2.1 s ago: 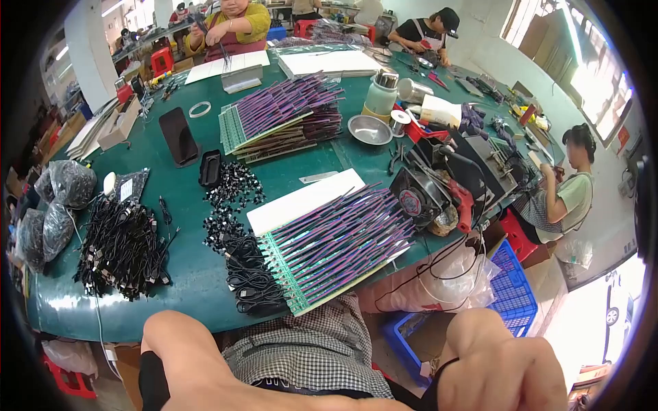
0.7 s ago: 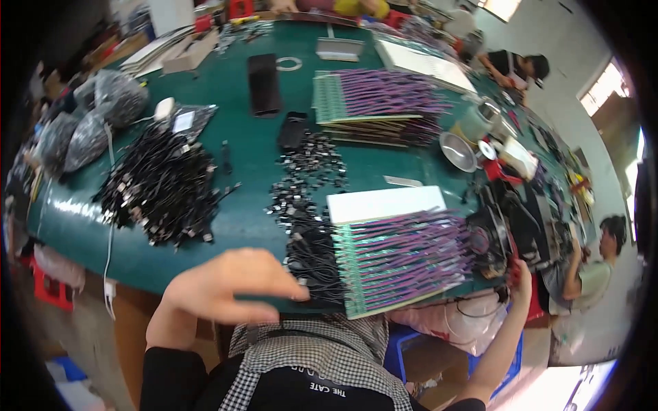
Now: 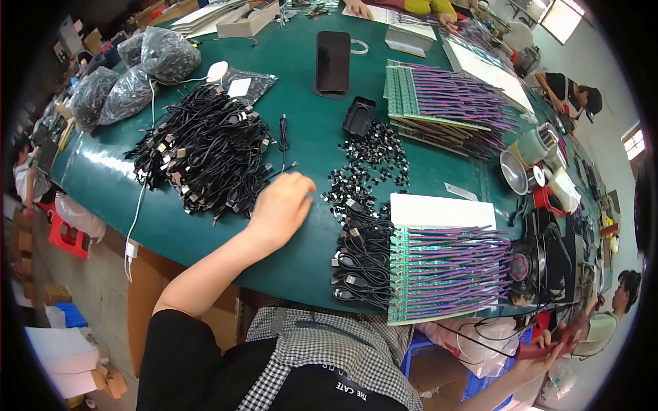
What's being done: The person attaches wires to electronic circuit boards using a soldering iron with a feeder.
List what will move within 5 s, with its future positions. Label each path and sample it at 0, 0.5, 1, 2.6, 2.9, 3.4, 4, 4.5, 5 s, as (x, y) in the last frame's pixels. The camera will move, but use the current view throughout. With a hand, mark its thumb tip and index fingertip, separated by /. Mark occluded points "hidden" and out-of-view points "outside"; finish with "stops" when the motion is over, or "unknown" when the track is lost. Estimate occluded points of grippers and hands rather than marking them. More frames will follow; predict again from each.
red soldering gun with feeder: (576, 327) (563, 338) (482, 323) (434, 376) (435, 370) (432, 380) (435, 380) (439, 377) (440, 375)
black USB cable: (265, 183) (273, 169) (358, 304) (333, 286) (334, 286) (334, 286) (379, 296) stops
left hand: (307, 201)/(308, 191) (287, 171)/(285, 167) (381, 311)/(383, 309) (380, 310)/(385, 306) (380, 310)/(387, 306) (380, 310)/(386, 307) (380, 311)/(385, 308) (382, 316)/(384, 313) (381, 317)/(385, 313)
right hand: (557, 343)/(570, 324) (550, 353)/(554, 334) (414, 338)/(454, 308) (395, 403)/(420, 375) (398, 398)/(419, 377) (392, 406)/(416, 380) (397, 404)/(417, 380) (405, 404)/(417, 378) (410, 402)/(420, 376)

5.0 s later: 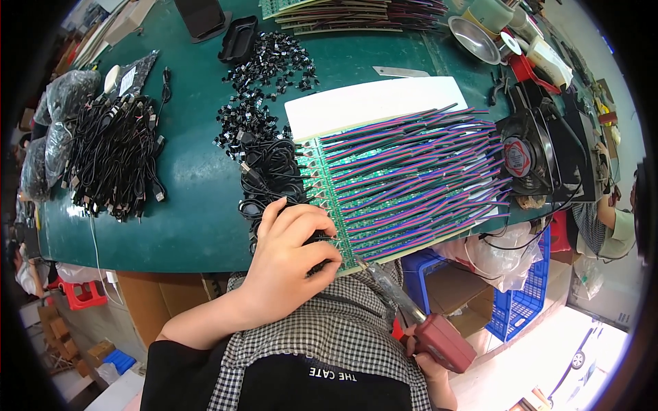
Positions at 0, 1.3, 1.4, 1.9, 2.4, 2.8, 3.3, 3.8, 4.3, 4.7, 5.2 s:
red soldering gun with feeder: (433, 331) (470, 318) (472, 309) (471, 306) (479, 300) (429, 264) (429, 262) (418, 274) (414, 275) (441, 274) (462, 282)
black USB cable: hidden hidden hidden (135, 138) (301, 267) (368, 304) (345, 294) (340, 303) (338, 306) (324, 298) (308, 279)
left hand: (331, 265)/(332, 262) (348, 265)/(341, 259) (341, 267)/(336, 256) (149, 145)/(144, 140) (292, 248)/(311, 265) (365, 311)/(362, 322) (362, 305)/(358, 298) (358, 310)/(354, 308) (358, 317)/(357, 313) (350, 304)/(349, 300) (333, 277)/(327, 272)
right hand: (409, 360)/(420, 321) (428, 329)/(421, 298) (428, 319)/(420, 290) (454, 326)/(445, 305) (434, 327)/(454, 296) (369, 310)/(387, 277) (372, 300)/(407, 253) (363, 311)/(420, 250) (371, 304)/(418, 251) (382, 313)/(424, 261) (397, 316)/(421, 283)

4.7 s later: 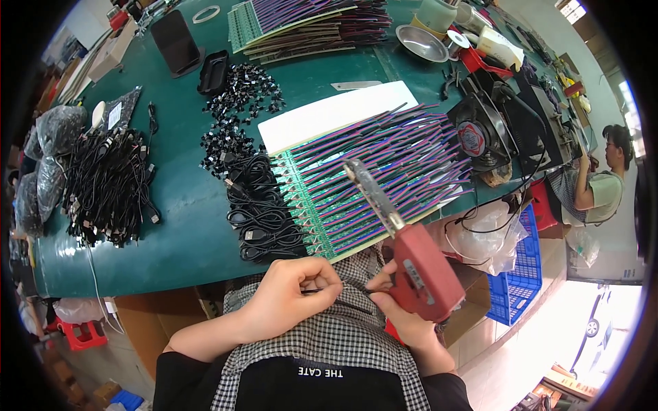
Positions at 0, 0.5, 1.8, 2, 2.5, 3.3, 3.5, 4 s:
red soldering gun with feeder: (416, 253) (439, 258) (416, 316) (427, 316) (430, 312) (422, 316) stops
black USB cable: (311, 290) (295, 274) hidden hidden hidden hidden hidden hidden
left hand: (337, 292)/(335, 289) (317, 270)/(310, 266) (318, 259)/(312, 256) (316, 259)/(312, 257) (318, 262)/(314, 257) (319, 268)/(319, 262) stops
right hand: (369, 298)/(398, 244) (384, 300)/(400, 265) (394, 350)/(412, 304) (408, 349)/(415, 311) (411, 346)/(409, 308) (409, 347)/(412, 309) (402, 350)/(410, 309) (410, 343)/(407, 313)

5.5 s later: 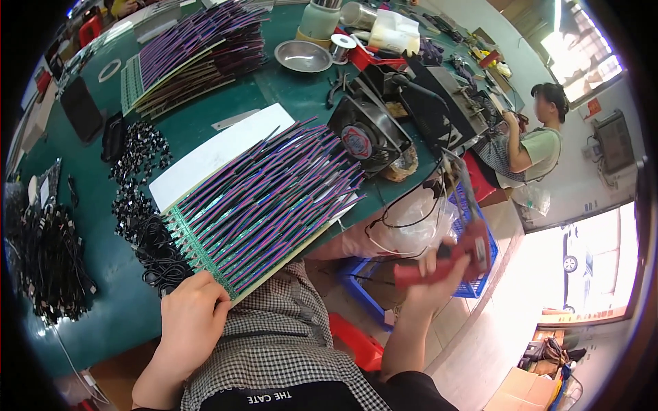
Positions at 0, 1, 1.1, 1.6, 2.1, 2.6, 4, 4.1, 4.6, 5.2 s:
red soldering gun with feeder: (475, 238) (289, 125) (288, 131) (276, 142) (280, 144) (275, 147) (259, 130) stops
green circuit board panel with colored wires: (262, 211) (262, 211) (262, 211) (262, 211) (262, 211) (262, 211) (256, 233) (256, 234) (256, 227) (182, 281)
left hand: (226, 304)/(223, 305) (171, 245)/(149, 212) (175, 248)/(153, 213) (147, 224)/(147, 219) (149, 219)/(166, 209) (174, 245)/(168, 209) (203, 276)/(169, 231) (203, 275)/(168, 230) (211, 274)/(171, 227) (134, 259)/(132, 250)
right hand: (469, 259)/(457, 234) (315, 136)/(274, 127) (312, 142)/(272, 134) (301, 153)/(263, 146) (301, 155)/(268, 146) (299, 156)/(266, 147) (286, 136)/(250, 136) unknown

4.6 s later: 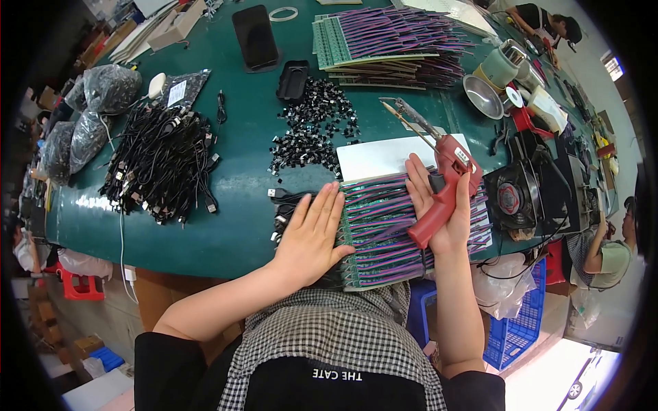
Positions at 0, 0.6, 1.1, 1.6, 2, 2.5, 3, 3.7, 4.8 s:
red soldering gun with feeder: (450, 156) (450, 156) (450, 151) (455, 160) (458, 166) (461, 171) (469, 179) (478, 207) (435, 287)
green circuit board panel with colored wires: (401, 226) (328, 248) (170, 337) hidden hidden hidden hidden hidden hidden
small black electronic component: hidden hidden hidden hidden hidden (287, 170) (309, 182) (341, 202) (344, 197)
left hand: (353, 249)/(338, 194) (304, 209)/(303, 199) (137, 325)/(129, 311) (369, 283)/(396, 249) (303, 201)/(295, 188) (284, 188)/(287, 184) (301, 201)/(306, 195) (335, 203)/(341, 198) (342, 205)/(344, 181)
right hand: (471, 174)/(434, 153) (468, 174)/(434, 153) (468, 168)/(435, 147) (473, 178)/(441, 156) (479, 188)/(443, 165) (476, 188)/(445, 168) (481, 195)/(454, 172) (487, 227)/(457, 204) (400, 311)/(410, 294)

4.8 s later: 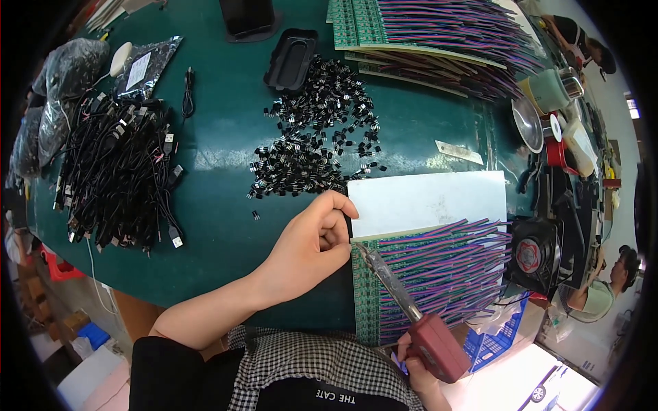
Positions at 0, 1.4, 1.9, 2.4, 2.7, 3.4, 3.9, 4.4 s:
red soldering gun with feeder: (432, 335) (427, 335) (426, 333) (430, 330) (452, 336) (451, 334) (443, 334) (429, 337)
right hand: (392, 359)/(404, 334) (392, 357)/(402, 339) (389, 353)/(397, 340) (400, 361)/(408, 323) (430, 364)/(433, 322) (429, 365)/(425, 323) (422, 366)/(423, 322) (388, 355)/(397, 341)

